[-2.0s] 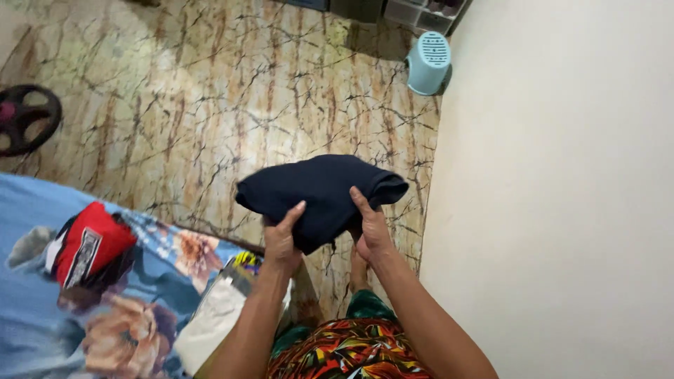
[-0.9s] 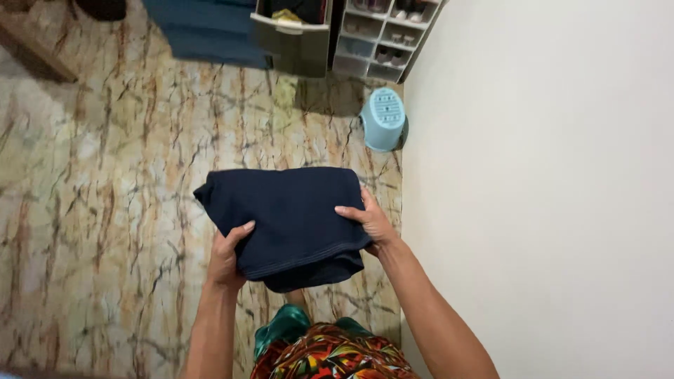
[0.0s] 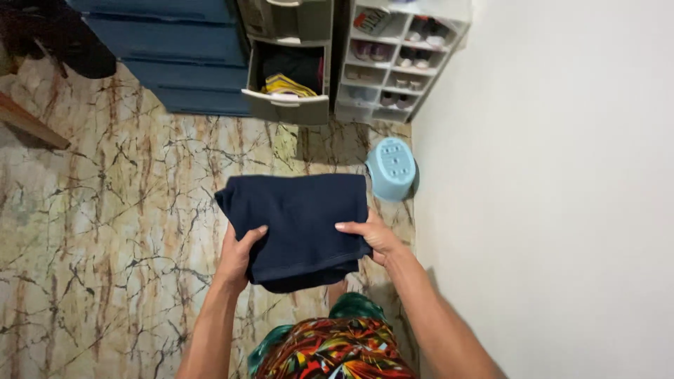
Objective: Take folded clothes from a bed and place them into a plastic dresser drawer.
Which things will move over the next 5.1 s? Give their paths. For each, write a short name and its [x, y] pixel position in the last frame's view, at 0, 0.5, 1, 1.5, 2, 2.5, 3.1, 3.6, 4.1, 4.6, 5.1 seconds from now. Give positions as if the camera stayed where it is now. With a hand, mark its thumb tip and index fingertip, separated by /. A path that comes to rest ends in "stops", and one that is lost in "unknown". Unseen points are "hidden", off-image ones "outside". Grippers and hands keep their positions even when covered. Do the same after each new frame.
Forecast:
folded navy garment: [299, 227] [294, 136] [309, 97] [325, 64] [310, 107] [308, 103] [308, 91] stops
left hand: [263, 230]/[254, 206] [266, 151]/[253, 135] [280, 116]/[273, 97] [296, 80]/[293, 55] [286, 122]/[285, 102] [289, 124]/[274, 106] [284, 144]/[301, 125] [283, 139]/[282, 122] [263, 116]/[254, 104] [207, 119]/[190, 112] [173, 185]/[153, 178]
right hand: [339, 228]/[335, 209] [327, 149]/[330, 138] [335, 124]/[346, 113] [339, 101]/[346, 94] [325, 133]/[330, 128] [319, 134]/[339, 122] [314, 155]/[318, 128] [315, 148]/[318, 129] [308, 119]/[311, 111] [274, 97]/[274, 86] [233, 136]/[233, 123]

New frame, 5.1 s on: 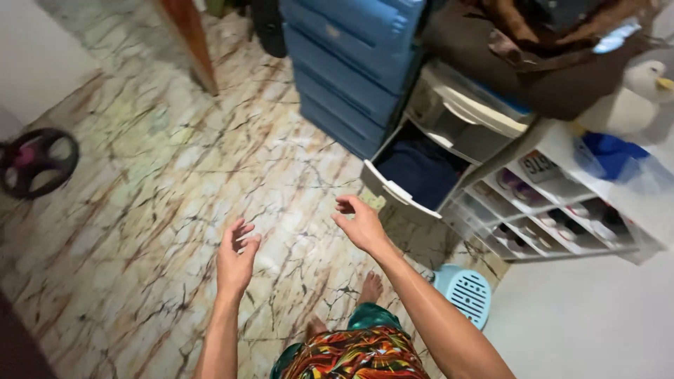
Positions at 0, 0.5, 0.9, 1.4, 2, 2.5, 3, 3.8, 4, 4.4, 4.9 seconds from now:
left hand: [257, 238]/[244, 220] [246, 353]/[225, 339] outside outside outside outside outside outside outside outside outside
right hand: [334, 215]/[339, 200] [316, 295]/[311, 272] outside/[290, 362] outside outside outside outside outside outside outside outside

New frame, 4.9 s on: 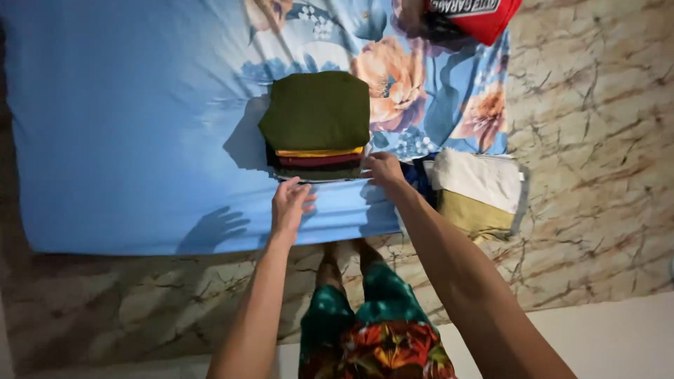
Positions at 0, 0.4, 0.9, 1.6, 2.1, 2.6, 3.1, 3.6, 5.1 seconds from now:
folded olive green garment: [317, 111] [320, 109] [326, 130] [385, 210] [457, 269] [498, 317] outside outside outside
left hand: [307, 187]/[299, 179] [307, 172]/[299, 166] [308, 162]/[329, 161] [344, 217]/[352, 203] [332, 181]/[374, 182] [424, 241]/[436, 212] [518, 299]/[519, 306] outside outside
right hand: [368, 159]/[365, 158] [356, 134]/[365, 141] [355, 153]/[353, 150] [426, 226]/[412, 209] [495, 302]/[487, 267] [518, 342]/[517, 318] outside outside outside

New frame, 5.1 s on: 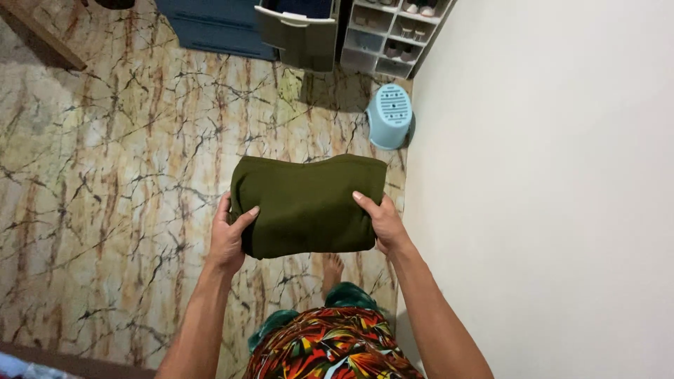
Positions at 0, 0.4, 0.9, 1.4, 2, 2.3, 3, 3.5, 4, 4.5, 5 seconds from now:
folded olive green garment: [307, 206] [299, 124] [282, 7] outside outside outside outside stops
left hand: [254, 210]/[245, 188] [254, 148]/[241, 127] [251, 36]/[244, 23] outside outside outside [275, 7]/outside [267, 29]/[283, 16] [276, 28]/[274, 14] outside outside
right hand: [358, 195]/[351, 188] [341, 127]/[339, 122] [318, 29]/[320, 26] outside [313, 0]/[317, 1] [311, 16]/[318, 17] [307, 12]/outside [300, 40]/[307, 18] [302, 41]/[306, 22] [301, 6]/outside outside

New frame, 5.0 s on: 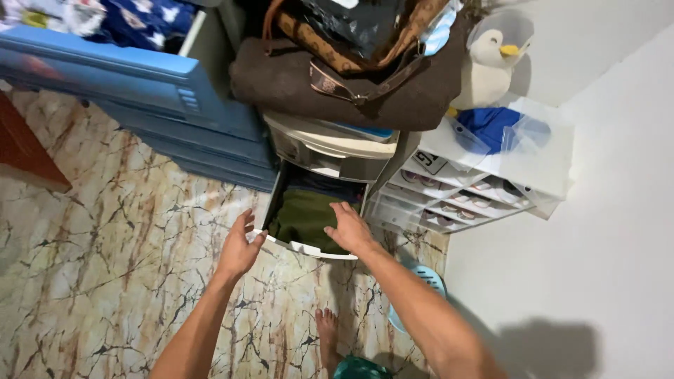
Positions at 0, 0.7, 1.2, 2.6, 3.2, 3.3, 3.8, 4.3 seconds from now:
left hand: [264, 233]/[248, 209] [206, 321]/[175, 300] outside outside outside outside outside outside
right hand: [327, 231]/[333, 203] [271, 279]/[269, 247] outside outside outside outside outside outside

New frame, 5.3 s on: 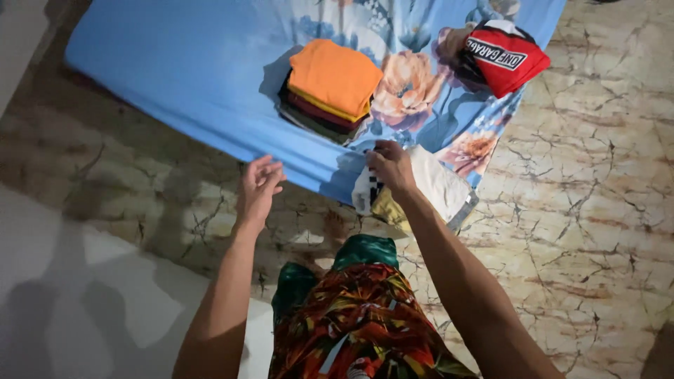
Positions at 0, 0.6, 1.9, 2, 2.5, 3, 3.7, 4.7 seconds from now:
folded orange garment: [334, 76] [334, 76] [345, 88] [350, 89] [347, 109] [356, 130] [370, 165] [443, 299]
left hand: [277, 169]/[270, 156] [281, 121]/[280, 120] [314, 95]/[314, 95] [323, 95]/[326, 93] [308, 111]/[316, 104] [314, 117]/[323, 111] [335, 134]/[350, 122] [427, 264]/[446, 261]
right hand: [371, 153]/[375, 143] [361, 119]/[362, 118] [361, 126]/[359, 131] [369, 118]/[358, 126] [375, 124]/[375, 122] [385, 147]/[389, 138] [401, 226]/[408, 210] outside/[470, 377]

